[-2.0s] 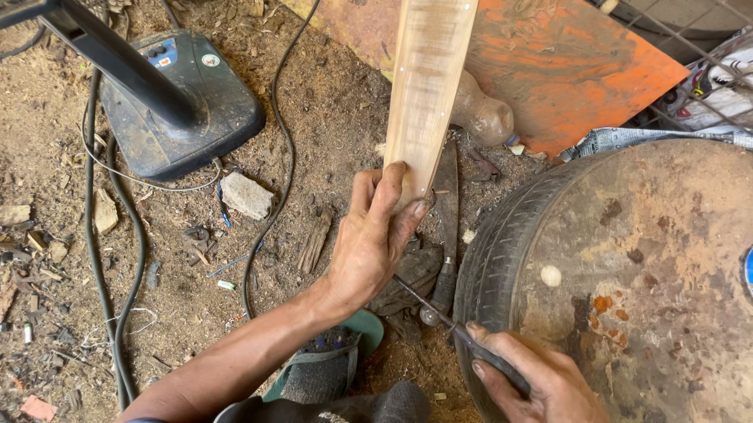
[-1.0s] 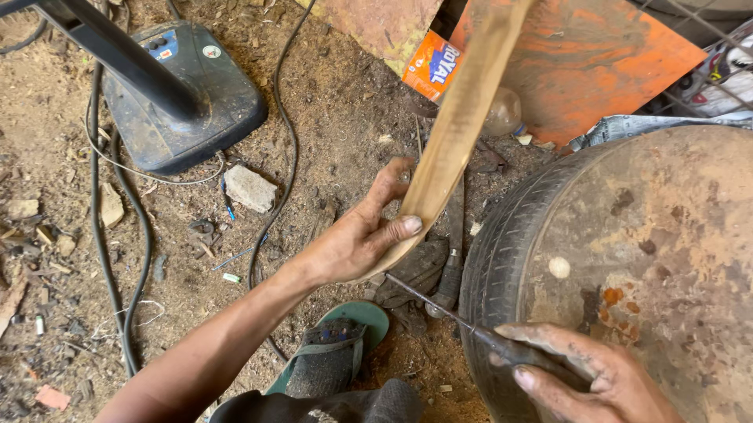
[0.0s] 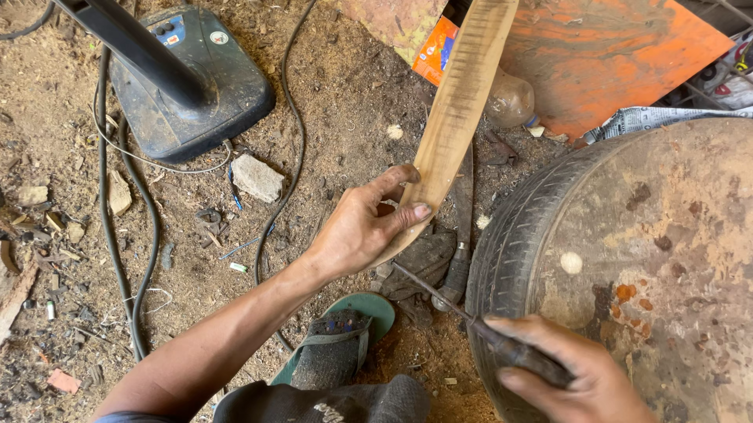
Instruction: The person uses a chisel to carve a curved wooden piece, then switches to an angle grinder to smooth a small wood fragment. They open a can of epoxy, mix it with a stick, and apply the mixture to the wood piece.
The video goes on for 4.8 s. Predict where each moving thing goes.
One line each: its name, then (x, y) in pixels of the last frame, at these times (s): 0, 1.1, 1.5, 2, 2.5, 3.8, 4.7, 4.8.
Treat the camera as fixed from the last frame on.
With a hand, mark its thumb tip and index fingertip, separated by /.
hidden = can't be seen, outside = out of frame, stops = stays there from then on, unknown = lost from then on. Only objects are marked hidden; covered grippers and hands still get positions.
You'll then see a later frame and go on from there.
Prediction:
long curved wooden sheath: (455, 112) (448, 115) (450, 116) (457, 115) (460, 116) (445, 124) (434, 127) (425, 124)
dark-handled screwdriver-like chisel: (480, 329) (481, 325) (479, 326) (479, 334) (485, 340) (553, 320) (581, 231) (571, 228)
left hand: (425, 217)/(427, 186) (422, 218)/(419, 181) (422, 218)/(419, 183) (426, 223)/(422, 192) (427, 226)/(424, 199) (426, 204)/(422, 180) (406, 162)/(412, 155) (401, 166)/(404, 158)
right hand: (510, 382)/(498, 328) (508, 361)/(494, 326) (505, 365)/(484, 328) (507, 391)/(487, 341) (515, 386)/(495, 339) (644, 382)/(611, 321) (604, 235)/(668, 171) (609, 238)/(641, 196)

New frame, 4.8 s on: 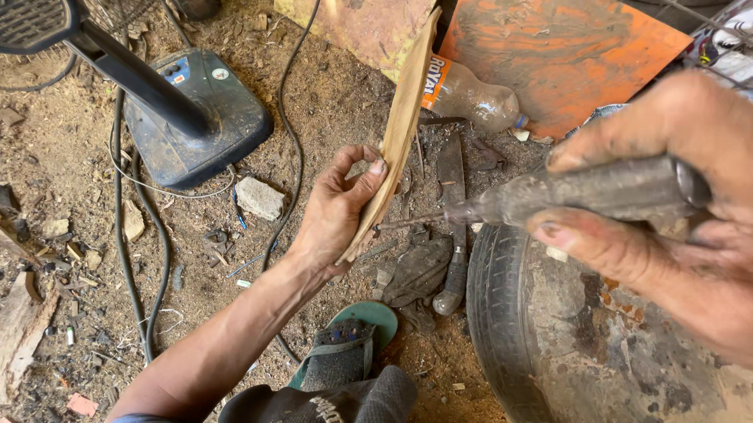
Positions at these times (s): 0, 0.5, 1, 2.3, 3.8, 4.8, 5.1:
long curved wooden sheath: (400, 132) (402, 134) (405, 137) (404, 140) (400, 134) (455, 132) (559, 170)
dark-handled screwdriver-like chisel: (512, 202) (519, 240) (527, 244) (535, 256) (545, 269) (634, 326) outside
left hand: (380, 170)/(385, 164) (388, 181)/(389, 170) (392, 185)/(392, 176) (393, 191)/(394, 182) (395, 203)/(393, 189) (440, 214)/(440, 191) (514, 265)/(504, 228)
right hand: (543, 207)/(563, 167) (590, 263)/(586, 241) (575, 269)/(588, 247) (591, 284)/(586, 268) (595, 301)/(587, 276) (695, 368)/(700, 348) outside

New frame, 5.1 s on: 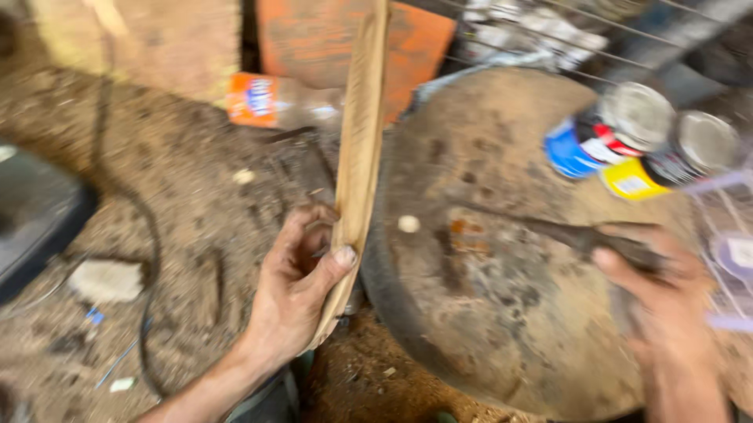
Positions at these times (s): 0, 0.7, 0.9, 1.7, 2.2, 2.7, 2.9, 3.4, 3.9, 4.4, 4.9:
long curved wooden sheath: (359, 159) (455, 170) (456, 173) (423, 167) (406, 169) (398, 171) (396, 170) (393, 171) (388, 170) (393, 168) (453, 196)
dark-handled screwdriver-like chisel: (565, 233) (540, 227) stops
small wood fragment: hidden hidden hidden (441, 300) (441, 279) (462, 290) (465, 285) (473, 283) (462, 286) (463, 287) (498, 237)
left hand: (350, 253)/(339, 223) (476, 251)/(453, 229) (487, 252)/(455, 224) (435, 224)/(438, 227) (415, 219)/(435, 237) (406, 223)/(418, 242) (404, 220)/(414, 236) (396, 222)/(410, 240) (390, 219)/(410, 240) (399, 226)/(403, 249) (443, 286)/(437, 286)
right hand: (598, 259)/(609, 237) (460, 313)/(471, 302) (462, 312)/(478, 305) (442, 312)/(463, 282) (453, 304)/(453, 292) (480, 315)/(492, 305) (484, 309)/(495, 303) (488, 304)/(497, 301) (478, 311)/(490, 310) (479, 311)/(490, 311) (505, 257)/(516, 242)

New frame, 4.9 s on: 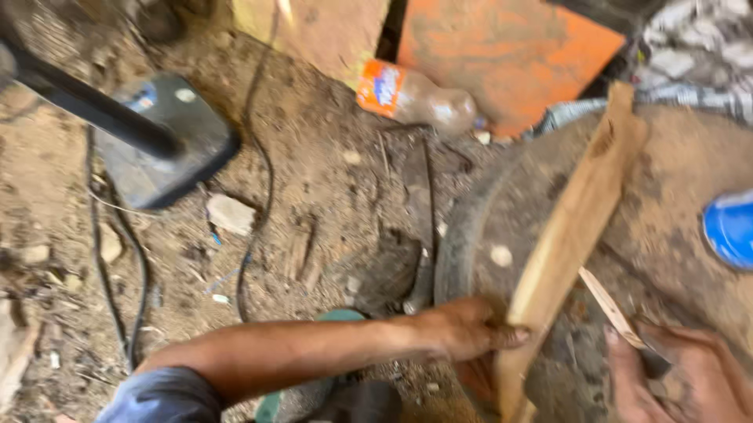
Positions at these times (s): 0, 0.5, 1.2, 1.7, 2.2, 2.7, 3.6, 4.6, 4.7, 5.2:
long curved wooden sheath: (565, 241) (571, 143) (571, 143) (571, 143) (571, 143) (571, 143) hidden hidden hidden hidden
small wood fragment: (609, 308) (379, 243) hidden outside outside outside outside outside stops
right hand: (610, 334)/(631, 323) (328, 290)/(354, 287) unknown

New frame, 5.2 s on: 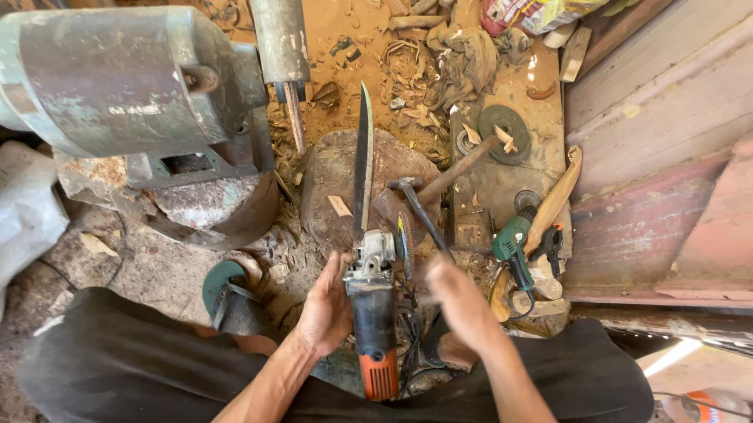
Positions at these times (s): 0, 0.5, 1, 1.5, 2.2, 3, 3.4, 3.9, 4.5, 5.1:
black and orange angle grinder: (374, 315) (395, 331) (380, 334) (365, 340) (374, 291) (378, 295) (398, 295) (512, 260) (482, 243) (485, 231)
brown flap sanding disc: (405, 247) (438, 286) (413, 296) (386, 285) (393, 234) (398, 236) (429, 233) (574, 193) (532, 184) (519, 177)
small metal lock nut: hidden hidden hidden hidden (394, 230) (400, 233) (471, 218) hidden hidden hidden
left hand: (339, 256)/(369, 260) (393, 294)/(409, 283) (371, 294)/(387, 292) (345, 282)/(376, 290) (367, 250)/(373, 243) (368, 252)/(381, 252) (387, 249)/(411, 266) (542, 243)/(503, 224) (498, 234)/(466, 214) (490, 224)/(469, 207)
right hand: (427, 269)/(414, 261) (449, 244)/(418, 258) (421, 263)/(401, 264) (374, 283)/(380, 264) (398, 246)/(401, 229) (396, 255)/(401, 231) (465, 226)/(459, 216) (573, 203)/(565, 200) (526, 201)/(526, 204) (519, 206)/(536, 197)

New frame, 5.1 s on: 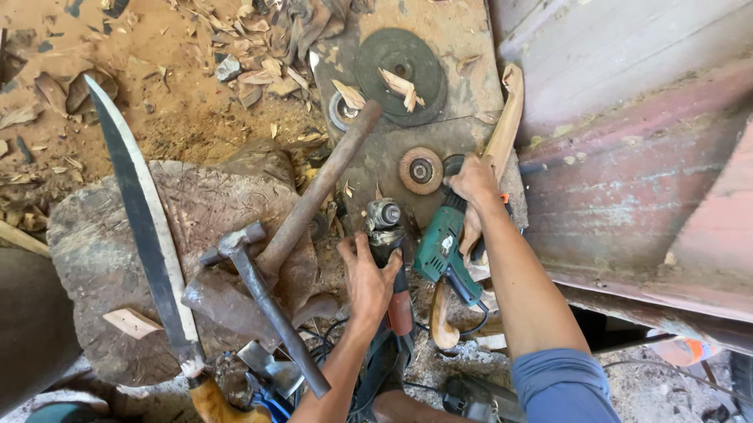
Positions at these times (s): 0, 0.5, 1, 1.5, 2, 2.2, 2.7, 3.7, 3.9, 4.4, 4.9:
small grey cutting disc: (456, 168) (464, 161) (394, 210) (385, 213) stops
small metal lock nut: hidden hidden hidden (435, 194) (389, 210) (384, 212) stops
left hand: (397, 251)/(363, 229) (395, 268)/(358, 244) (371, 242)/(365, 236) (374, 223)/(375, 230) (369, 224)/(368, 237) (369, 225)/(367, 240) (370, 224)/(366, 243) stops
right hand: (449, 179)/(470, 160) (467, 151)/(475, 139) (416, 195)/(420, 198) (426, 193)/(422, 181) (391, 219)/(393, 215) (392, 227)/(391, 220) (383, 228)/(388, 206) (385, 229)/(388, 197) (388, 224)/(386, 206) stops

